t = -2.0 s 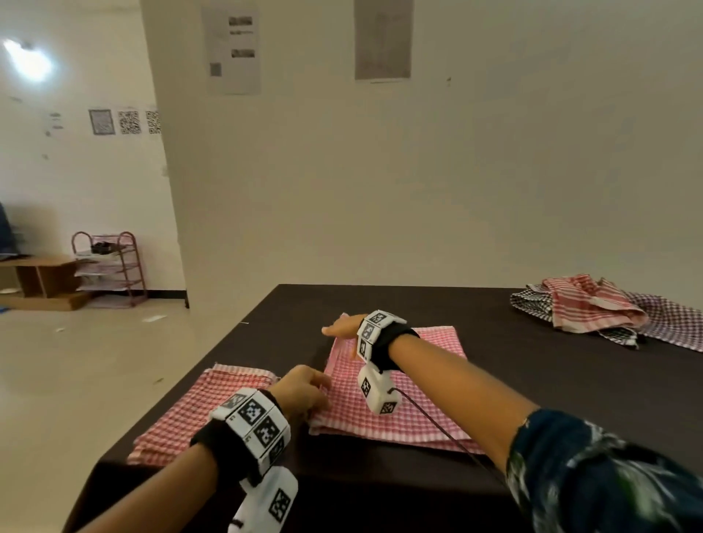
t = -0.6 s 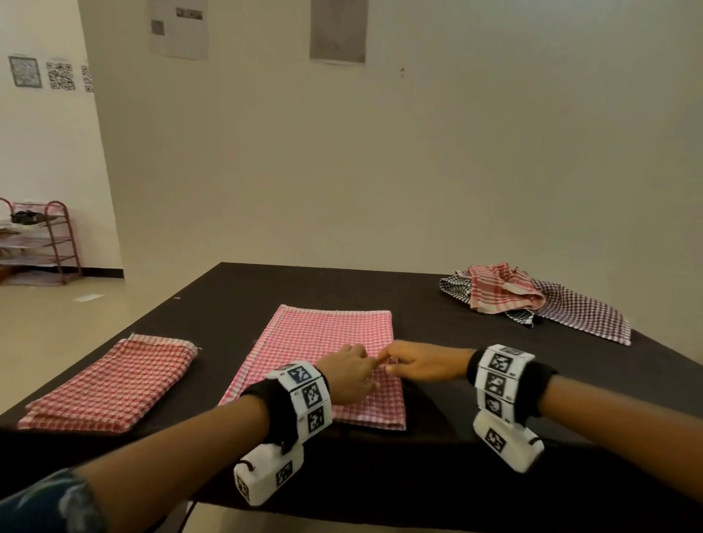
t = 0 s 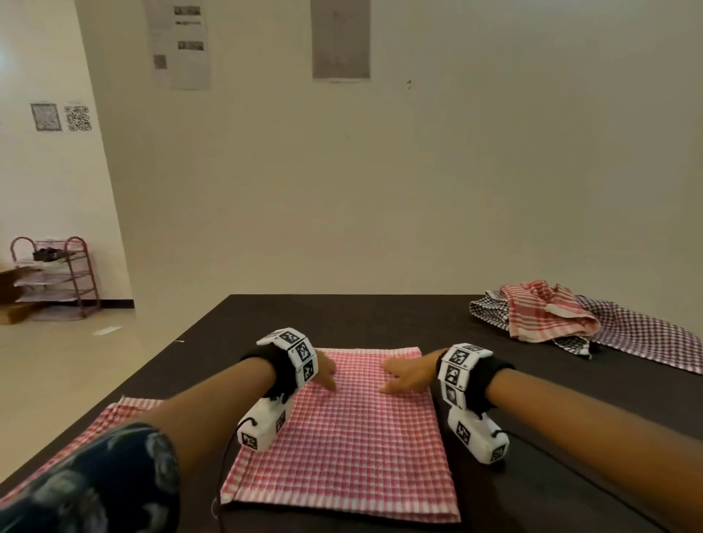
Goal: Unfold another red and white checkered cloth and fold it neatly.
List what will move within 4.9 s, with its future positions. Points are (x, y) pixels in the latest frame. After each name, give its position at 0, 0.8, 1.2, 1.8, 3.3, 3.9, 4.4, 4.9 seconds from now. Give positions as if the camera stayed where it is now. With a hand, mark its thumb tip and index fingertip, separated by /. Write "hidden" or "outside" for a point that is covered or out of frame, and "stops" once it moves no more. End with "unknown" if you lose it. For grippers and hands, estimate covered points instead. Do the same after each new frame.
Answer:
pink and white checkered cloth: (349, 426) (349, 426) (347, 438) (349, 416) (368, 411) (389, 416) (369, 412) (313, 433)
left hand: (336, 384)/(331, 361) (299, 458)/(304, 416) (289, 480)/(298, 432) (316, 486)/(318, 465) (351, 457)/(334, 412) (376, 357)/(363, 373) (350, 358)/(350, 376) (293, 398)/(304, 412)
right hand: (373, 389)/(386, 370) (432, 511)/(397, 464) (456, 519)/(433, 506) (428, 454)/(418, 445) (372, 454)/(387, 415) (436, 426)/(445, 403) (377, 352)/(386, 319) (294, 386)/(297, 374)

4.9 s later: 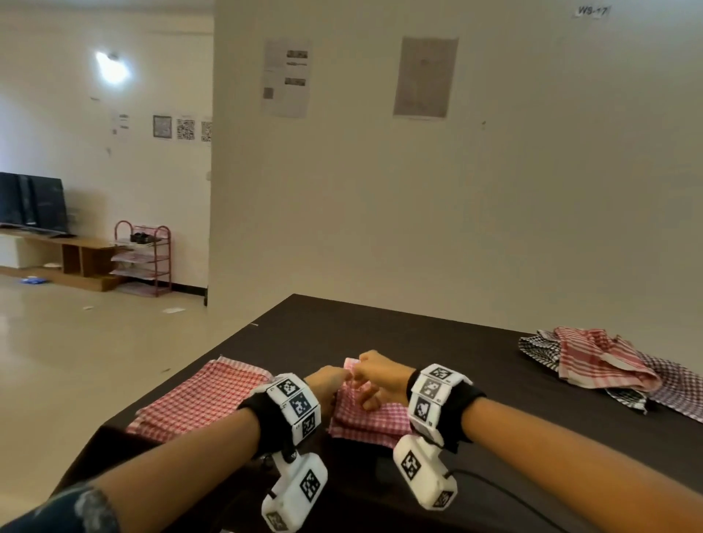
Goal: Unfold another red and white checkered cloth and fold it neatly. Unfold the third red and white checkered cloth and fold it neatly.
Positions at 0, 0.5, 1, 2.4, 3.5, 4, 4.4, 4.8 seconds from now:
pink and white checkered cloth: (365, 415) (372, 396) (374, 392) outside outside stops
red and white plaid cloth: (602, 358) (602, 358) (602, 358) (602, 358) (605, 354) (597, 345) (567, 375) (577, 422)
left hand: (352, 382)/(360, 395) (356, 417)/(348, 395) (359, 407)/(347, 376) outside (581, 352)/(569, 349) (547, 326)/(565, 319) (479, 303)/(498, 310) (503, 333)/(511, 329)
right hand: (354, 373)/(354, 365) (371, 421)/(391, 391) (384, 383)/(384, 369) outside (647, 393)/(629, 369) (649, 332)/(627, 327) outside/(691, 406) (563, 363)/(539, 341)

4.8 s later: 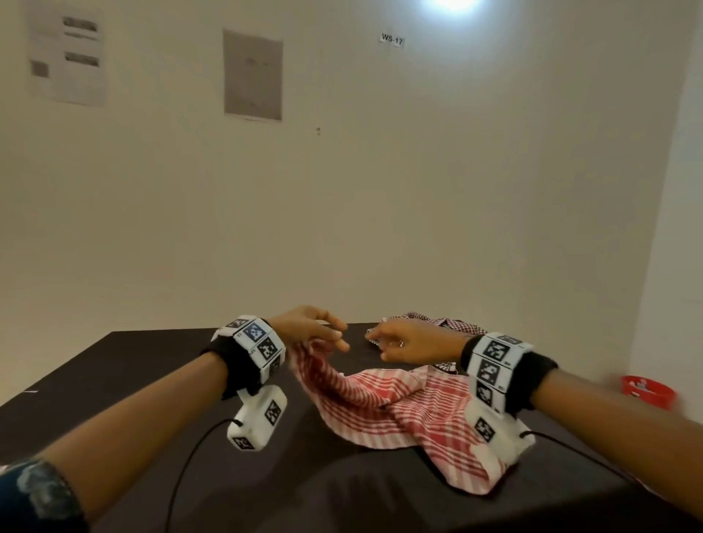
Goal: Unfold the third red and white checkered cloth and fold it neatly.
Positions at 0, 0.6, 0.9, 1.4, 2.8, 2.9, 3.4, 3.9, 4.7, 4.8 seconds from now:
red and white plaid cloth: (401, 409) (374, 413) (349, 413) (343, 405) (327, 404) (323, 372) (303, 340) (313, 436) (300, 425) (291, 426)
left hand: (336, 338)/(343, 333) (276, 315)/(270, 317) (323, 355)/(318, 338) (288, 339)/(280, 313) (214, 326)/(211, 339) (215, 305)/(222, 315) (163, 338)/(168, 342) (130, 453)/(139, 473) (222, 380)/(224, 359) (211, 387)/(211, 377)
right hand: (386, 356)/(368, 338) (349, 364)/(365, 368) (315, 329)/(314, 323) (361, 321)/(363, 331) (407, 323)/(400, 331) (406, 294)/(392, 293) (432, 320)/(420, 326) (501, 441)/(482, 458) (378, 380)/(374, 358) (381, 380)/(370, 366)

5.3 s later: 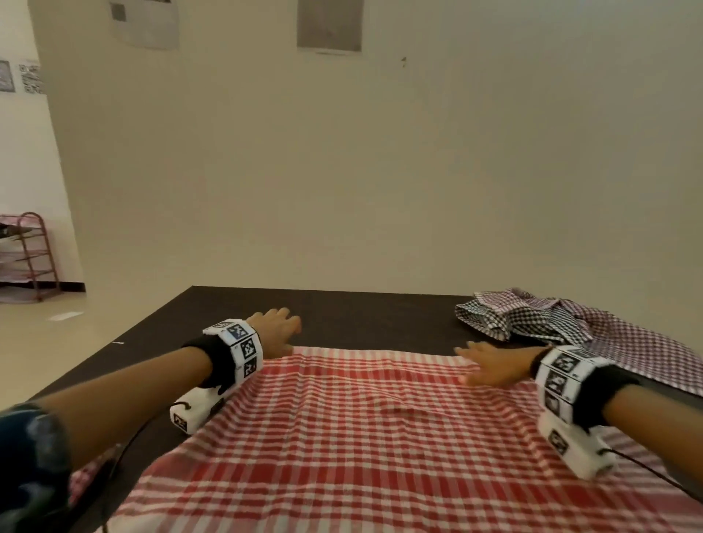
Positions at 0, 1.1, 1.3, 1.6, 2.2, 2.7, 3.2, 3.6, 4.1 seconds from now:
red and white plaid cloth: (390, 429) (394, 436) (396, 437) (390, 418) (397, 453) (402, 434) (365, 431) (361, 436) (367, 426)
left hand: (293, 348)/(297, 327) (219, 385)/(237, 364) (224, 378)/(240, 365) (223, 371)/(228, 348) (282, 319)/(288, 322) (475, 439)/(463, 427) (582, 484)/(549, 451) (695, 505)/(680, 508) (694, 498)/outside
right hand: (455, 384)/(463, 349) (439, 460)/(415, 431) (307, 487)/(291, 462) (282, 504)/(257, 496) (331, 525)/(301, 503) (657, 504)/(690, 487) (690, 507)/outside (664, 448)/(663, 448) (570, 381)/(565, 390)

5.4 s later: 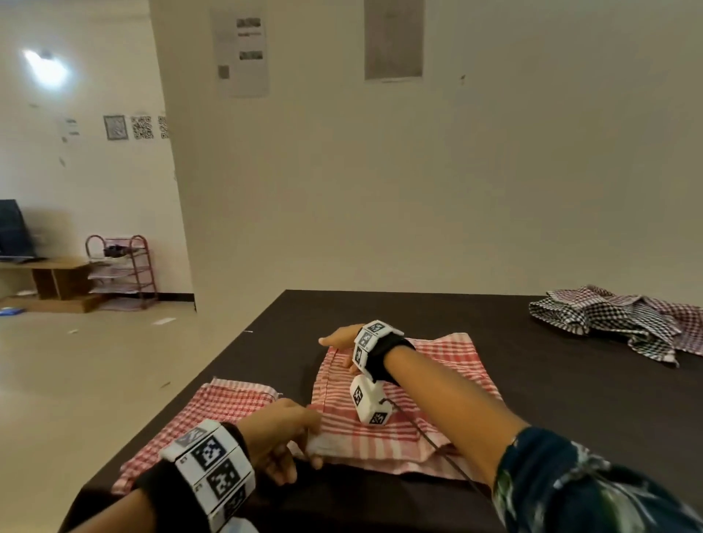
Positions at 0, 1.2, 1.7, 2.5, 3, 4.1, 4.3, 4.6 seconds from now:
red and white plaid cloth: (401, 407) (447, 445) (433, 420) stops
left hand: (319, 427)/(323, 446) (332, 510)/(321, 528) (407, 462)/(382, 413) (393, 382)/(389, 365) (410, 369)/(395, 357) (390, 476)/(370, 437) (440, 461)/(423, 429) (407, 473)/(393, 437)
right hand: (324, 337)/(334, 338) (610, 529)/(588, 522) (468, 458)/(448, 415) (466, 375)/(451, 357) (462, 356)/(462, 337) (554, 477)/(558, 435) (462, 452)/(462, 426) (516, 472)/(528, 428)

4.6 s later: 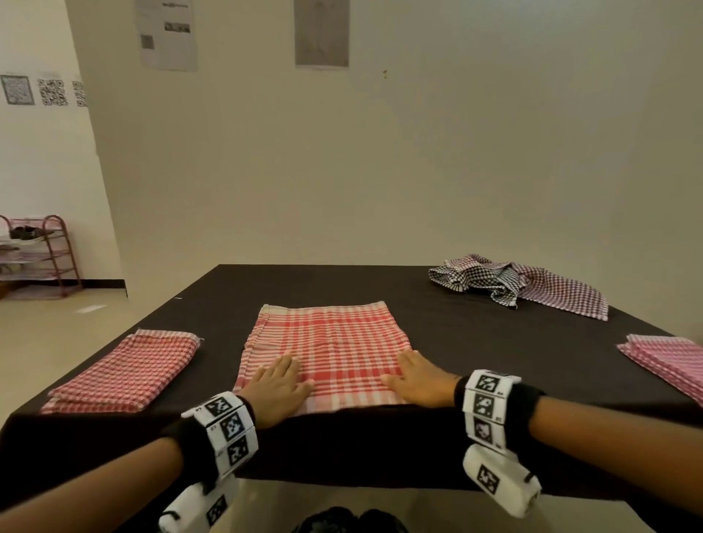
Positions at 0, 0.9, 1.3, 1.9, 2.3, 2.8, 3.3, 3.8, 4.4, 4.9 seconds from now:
red and white plaid cloth: (326, 352) (316, 352) (315, 351) (298, 358) (279, 375) (284, 360) (284, 360) (284, 360) (280, 356) (278, 361)
left hand: (304, 386)/(298, 366) (398, 348)/(398, 335) (386, 352)/(384, 345) (271, 360)/(293, 325) (240, 404)/(249, 383) (269, 339)/(271, 334) (273, 340)/(267, 328) (281, 359)/(285, 335) (275, 407)/(273, 374) (236, 425)/(263, 415)
right hand: (380, 375)/(398, 350) (412, 323)/(418, 330) (380, 311)/(378, 315) (274, 279)/(286, 277) (242, 316)/(254, 306) (298, 355)/(287, 347) (307, 330)/(306, 315) (317, 361)/(302, 351) (327, 410)/(307, 397) (320, 390)/(321, 399)

